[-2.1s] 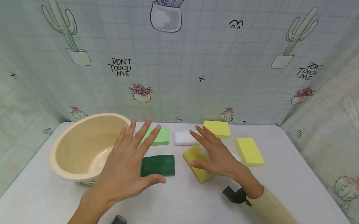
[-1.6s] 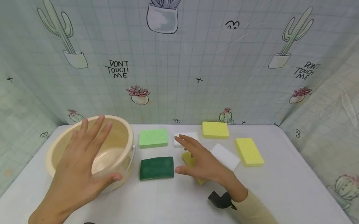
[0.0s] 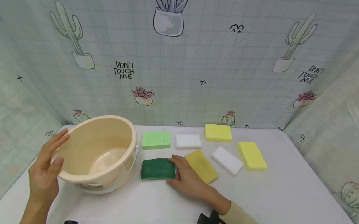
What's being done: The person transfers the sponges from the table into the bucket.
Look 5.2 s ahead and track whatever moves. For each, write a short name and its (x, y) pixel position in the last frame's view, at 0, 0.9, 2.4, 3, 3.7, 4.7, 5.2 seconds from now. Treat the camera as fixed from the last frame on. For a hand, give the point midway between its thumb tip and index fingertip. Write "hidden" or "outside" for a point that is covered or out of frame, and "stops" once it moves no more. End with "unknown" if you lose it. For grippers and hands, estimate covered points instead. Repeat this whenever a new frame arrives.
dark green scouring sponge: (158, 169) (157, 168) (159, 144) (150, 133) (115, 135) (85, 144) (85, 146)
right hand: (166, 170) (167, 171) (174, 148) (167, 137) (131, 137) (99, 141) (97, 142)

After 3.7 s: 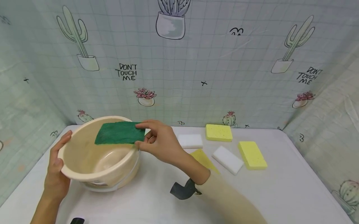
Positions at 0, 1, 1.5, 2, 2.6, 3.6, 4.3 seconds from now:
dark green scouring sponge: (121, 133) (91, 143) (91, 145) (99, 150) (113, 158) stops
right hand: (135, 137) (103, 140) (102, 141) (100, 143) (125, 130) (162, 137) (164, 140)

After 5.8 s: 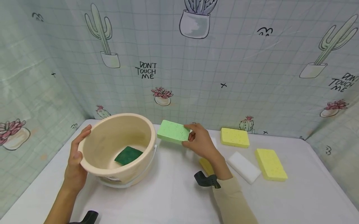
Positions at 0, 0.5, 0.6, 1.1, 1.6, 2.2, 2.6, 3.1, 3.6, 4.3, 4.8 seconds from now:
light green sponge: (174, 133) (174, 123) (173, 120) (168, 113) (163, 110) (153, 111) (145, 115) (136, 119) (125, 123) (114, 135) (109, 141)
right hand: (183, 135) (184, 127) (184, 124) (181, 117) (177, 113) (167, 113) (159, 116) (150, 119) (139, 119) (128, 126) (122, 133)

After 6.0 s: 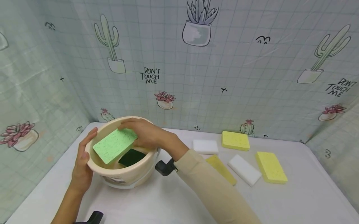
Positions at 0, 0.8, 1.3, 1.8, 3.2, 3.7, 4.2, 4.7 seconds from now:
light green sponge: (115, 145) (123, 154) (127, 158) stops
right hand: (124, 136) (128, 132) (134, 129) (158, 126) (203, 135) (213, 133) (222, 133) (227, 132)

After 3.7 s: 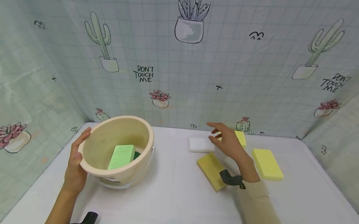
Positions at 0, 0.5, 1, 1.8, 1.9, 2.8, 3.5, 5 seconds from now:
bright yellow sponge: (234, 139) (234, 139) (234, 139) (234, 139) (232, 138) (228, 140) (228, 139) (209, 129)
right hand: (208, 131) (218, 131) (223, 130) (238, 134) (239, 135) (235, 141) (236, 142) (218, 131)

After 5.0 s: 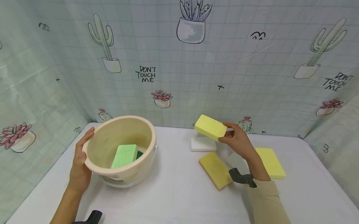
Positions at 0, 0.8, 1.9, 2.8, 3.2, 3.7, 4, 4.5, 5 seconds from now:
bright yellow sponge: (211, 128) (189, 117) (143, 122) (120, 143) (116, 149) (113, 151) (112, 149) (110, 147) (112, 146)
right hand: (220, 131) (200, 119) (157, 119) (133, 133) (128, 137) (122, 139) (121, 133) (118, 130) (115, 128)

